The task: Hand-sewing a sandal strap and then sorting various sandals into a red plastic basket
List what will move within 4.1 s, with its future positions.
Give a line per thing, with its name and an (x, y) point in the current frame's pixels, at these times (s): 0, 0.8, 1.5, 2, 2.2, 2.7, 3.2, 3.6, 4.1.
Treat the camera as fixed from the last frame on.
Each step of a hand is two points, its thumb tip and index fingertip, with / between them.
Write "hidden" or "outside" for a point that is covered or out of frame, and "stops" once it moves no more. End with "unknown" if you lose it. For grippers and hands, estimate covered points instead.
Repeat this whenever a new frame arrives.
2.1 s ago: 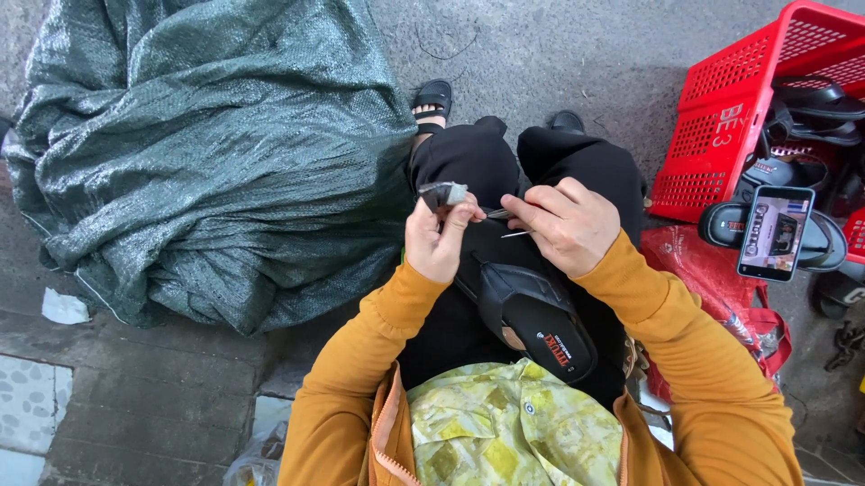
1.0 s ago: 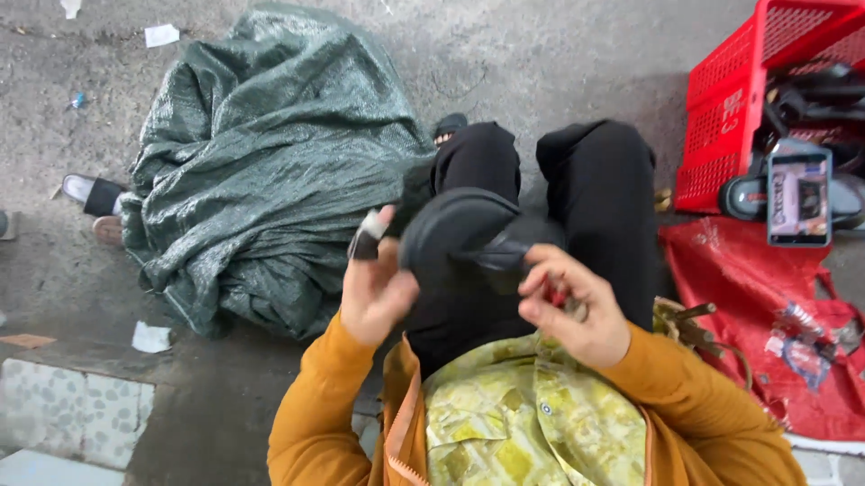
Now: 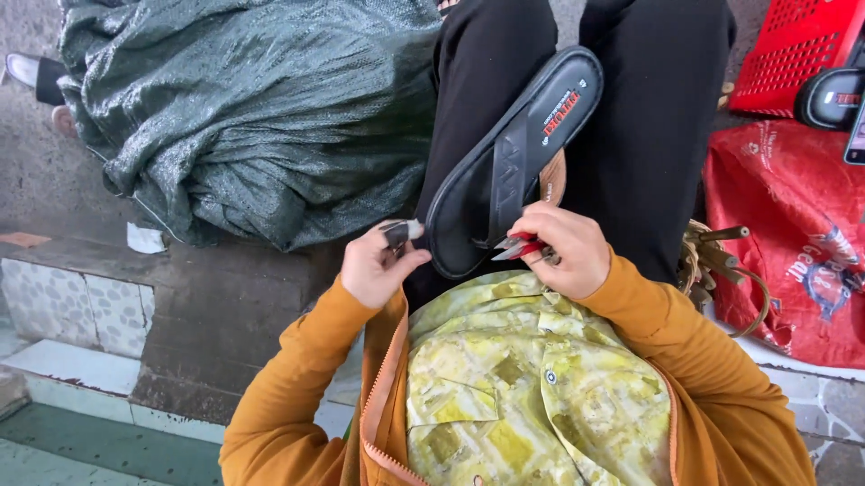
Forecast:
black thong sandal with red logo: (514, 162) (516, 153) (513, 220) (493, 212) (496, 212) (496, 210) (502, 195) (511, 175) (512, 175)
red thread snips: (519, 246) (520, 246) (484, 276) (550, 213) (559, 201) (558, 202) (584, 218) (574, 189) (575, 187)
wooden-handled sewing awl: (547, 254) (548, 252) (514, 283) (575, 233) (583, 223) (584, 224) (603, 241) (601, 219) (602, 217)
left hand: (429, 256)/(420, 227) (439, 254)/(423, 244) (437, 167)/(421, 163) (442, 198)/(429, 161) (440, 197)/(430, 164) (373, 160)/(424, 150) (405, 149)/(436, 123) (391, 118)/(432, 86) (376, 119)/(442, 89)
right hand: (515, 240)/(509, 233) (515, 240)/(512, 235) (493, 285)/(475, 270) (526, 225)/(539, 209) (538, 211)/(551, 200) (537, 216)/(549, 200) (553, 230)/(557, 201) (554, 210)/(560, 172) (556, 211)/(560, 176)

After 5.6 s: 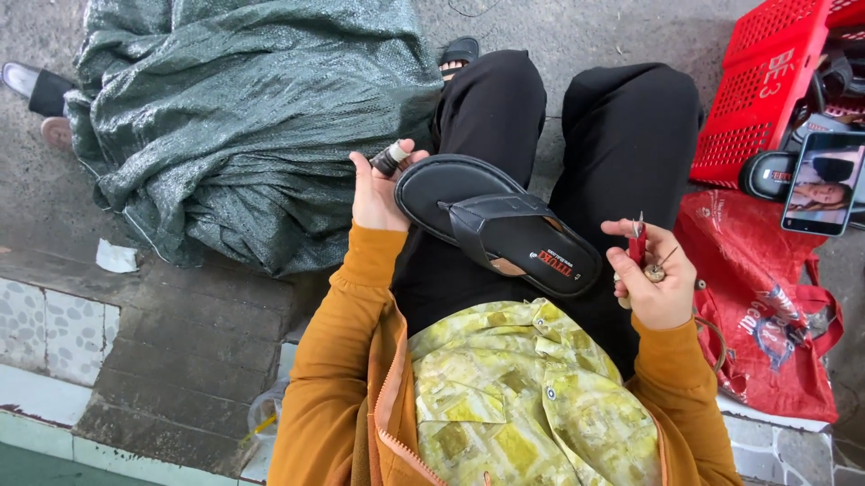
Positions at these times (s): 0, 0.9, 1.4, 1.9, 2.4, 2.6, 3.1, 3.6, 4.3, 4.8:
red thread snips: (637, 243) (624, 235) stops
left hand: (346, 157)/(407, 141) (395, 159)/(418, 156) (399, 160)/(417, 156) (400, 162)/(417, 157) (399, 159)/(419, 155) (400, 159)/(419, 156) (395, 157)/(419, 156) (395, 158)/(419, 156) (385, 160)/(421, 158) (365, 160)/(418, 156)

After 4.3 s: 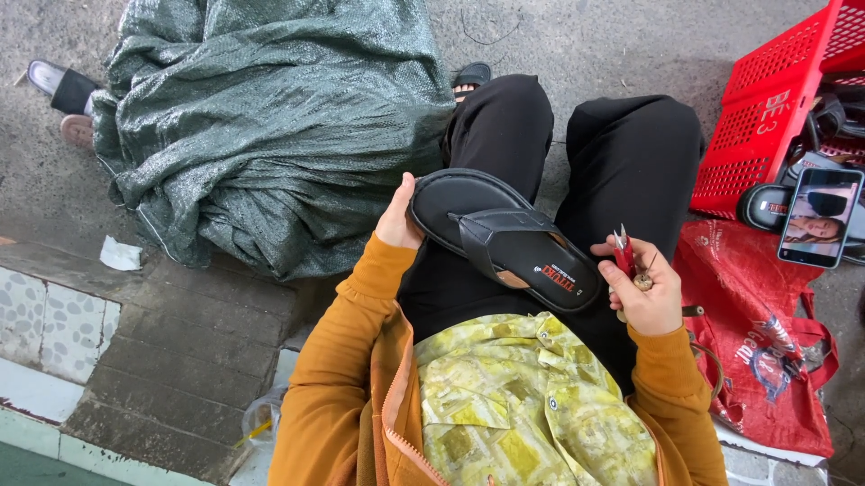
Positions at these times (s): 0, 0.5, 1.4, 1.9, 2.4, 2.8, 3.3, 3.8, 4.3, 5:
black thong sandal with red logo: (507, 239) (502, 238) (482, 241) (483, 191) (581, 222) stops
red thread snips: (623, 252) (621, 252) (638, 251) (677, 257) (660, 297) (607, 323) (598, 312) (605, 319) (601, 325) (587, 320)
wooden-handled sewing awl: (642, 282) (639, 281) (654, 284) (664, 295) (693, 326) hidden hidden hidden hidden hidden
left hand: (398, 175)/(432, 174) (379, 174)/(429, 172) (396, 165)/(429, 176) (388, 220)/(382, 180) (550, 296)/(557, 290) (574, 363)/(575, 359) (571, 333)/(579, 333) (568, 308)/(579, 315) (561, 294)/(577, 302) (557, 291)/(575, 300)
right hand: (604, 265)/(611, 241) (603, 263)/(608, 240) (619, 265)/(621, 244) (656, 262)/(660, 245) (634, 308)/(658, 275) (607, 328)/(607, 299) (600, 314)/(603, 296) (601, 320)/(616, 309) (595, 335)/(606, 314) (606, 322)/(602, 314)

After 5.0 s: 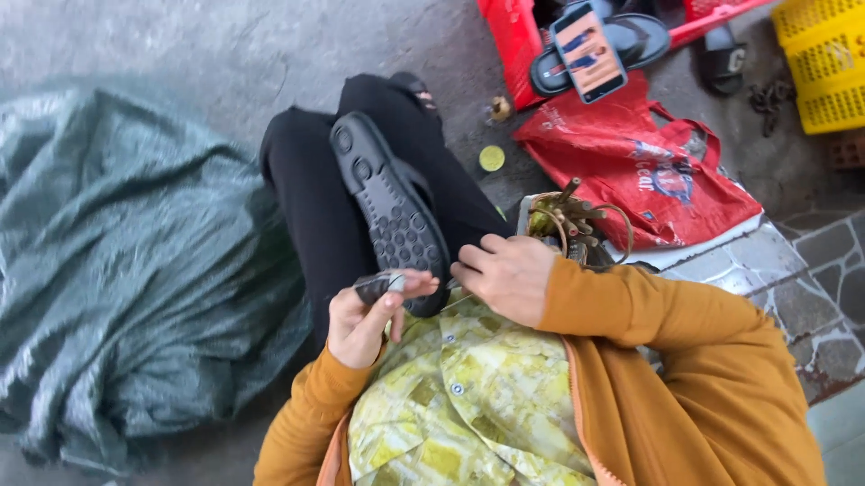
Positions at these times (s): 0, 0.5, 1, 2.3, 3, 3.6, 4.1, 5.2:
black thong sandal with red logo: (389, 212) (389, 212) (278, 250) (323, 207) (372, 209) (408, 230) (650, 15) (523, 43)
red thread snips: (456, 283) (483, 236) (517, 187) hidden hidden hidden (562, 138) hidden
wooden-handled sewing awl: hidden hidden hidden hidden (499, 156) (625, 107) (741, 62) (645, 1)
left hand: (394, 290)/(418, 284) (455, 333)/(398, 249) (239, 359)/(208, 292) (276, 236)/(272, 219) (257, 248)/(285, 228) (300, 194)/(307, 162) (552, 132)/(536, 136) (558, 143)/(553, 145)
right hand: (469, 274)/(464, 270) (487, 253)/(478, 225) (520, 198)/(520, 188) (495, 217)/(491, 213) (474, 143)/(463, 126) (555, 169)/(530, 140) (768, 10)/outside outside

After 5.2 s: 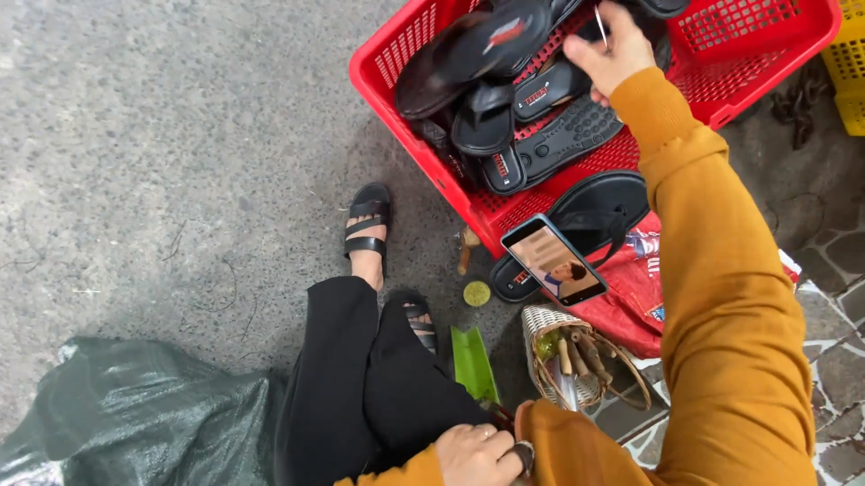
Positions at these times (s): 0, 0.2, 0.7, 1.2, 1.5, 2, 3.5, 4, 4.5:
wooden-handled sewing awl: (604, 40) (597, 95) (617, 139) (612, 133) (615, 129) (607, 119) hidden (609, 137) (597, 132)
black thong sandal with red logo: (568, 139) (568, 139) (542, 128) (533, 141) (537, 132) (543, 92) (402, 338) (341, 356) (331, 352)
pair of black sandals nested together: hidden hidden hidden hidden hidden hidden (581, 86) (559, 95) (557, 96)
left hand: (516, 464)/(513, 457) (490, 445)/(486, 449) (448, 415)/(442, 423) (446, 404)/(440, 415) (440, 406)/(436, 421) (445, 412)/(444, 416) (410, 382)/(392, 342) (352, 416)/(347, 381) (340, 408)/(334, 369)
right hand: (572, 45)/(601, 6) (585, 115)/(597, 101) (582, 113)/(595, 105) (586, 112)/(598, 112) (587, 103)/(607, 101) (597, 82)/(600, 77) (542, 156)/(531, 129) (580, 101)/(593, 94) (573, 104)/(580, 108)

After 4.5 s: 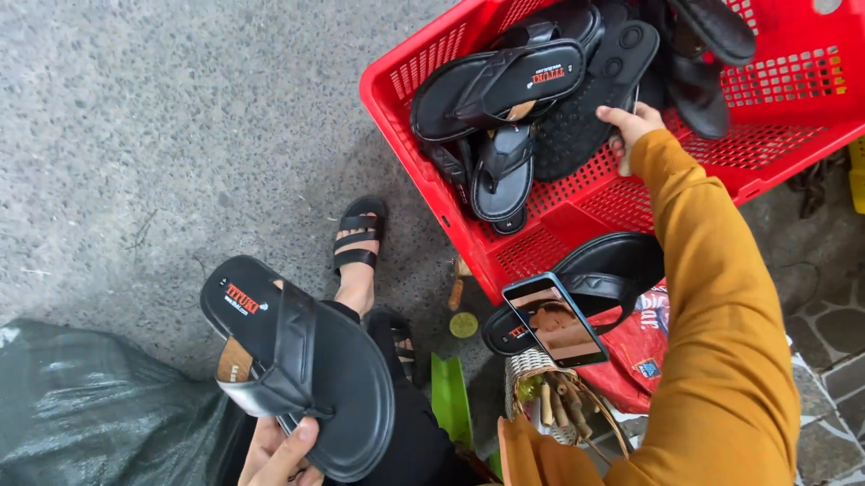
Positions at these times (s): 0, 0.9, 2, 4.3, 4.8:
wooden-handled sewing awl: (627, 149) (796, 416) hidden (750, 46) hidden
black thong sandal with red logo: (300, 364) (293, 412) (257, 435) hidden hidden
pair of black sandals nested together: (595, 103) (708, 340) (286, 214) (320, 171) (320, 171)
black thong sandal with red logo: (711, 27) (711, 27) (711, 27) (684, 34) (747, 21)
left hand: (305, 434)/(302, 384) (315, 468)/(307, 429) outside/(269, 442) unknown
right hand: (609, 111)/(615, 116) (750, 427)/(773, 351) (290, 247)/(291, 192) (716, 54)/(734, 51) (813, 19)/(851, 17)

